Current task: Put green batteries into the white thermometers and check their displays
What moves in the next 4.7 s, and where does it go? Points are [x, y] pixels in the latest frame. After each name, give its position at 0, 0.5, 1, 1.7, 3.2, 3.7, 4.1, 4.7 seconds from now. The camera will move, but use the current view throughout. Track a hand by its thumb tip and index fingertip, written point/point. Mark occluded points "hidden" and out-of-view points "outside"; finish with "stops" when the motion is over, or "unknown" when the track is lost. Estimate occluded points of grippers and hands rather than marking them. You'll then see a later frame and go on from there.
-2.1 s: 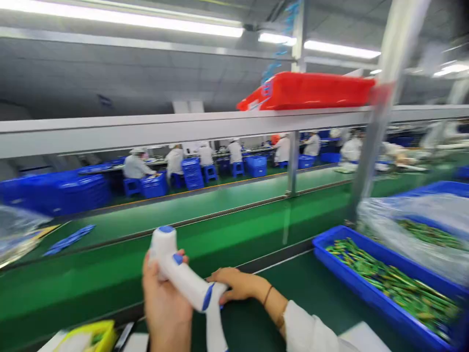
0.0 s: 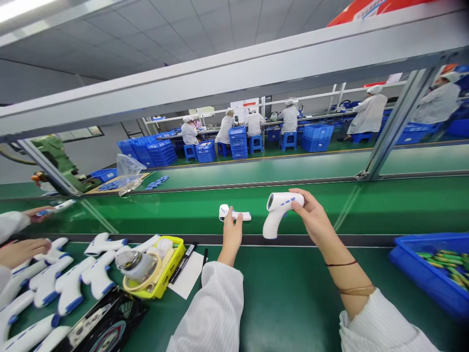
white infrared thermometer with blue trim: [233, 214] [134, 223] stops
white infrared thermometer with blue trim: [278, 210] [282, 216] [285, 226] [282, 226] [229, 217] [224, 209] [233, 208] [237, 207]
left hand: [243, 210]/[238, 204] [292, 225]/[278, 197] [300, 234]/[285, 200] [297, 234]/[282, 200] [217, 206]/[228, 204] [211, 208]/[203, 197] [221, 213]/[209, 201] [225, 205]/[214, 189]
right hand: [291, 199]/[290, 191] [298, 199]/[289, 190] [295, 203]/[288, 199] [293, 211]/[285, 197] [250, 244]/[237, 242] [245, 240]/[239, 229] [243, 236]/[239, 220] [248, 227]/[242, 220]

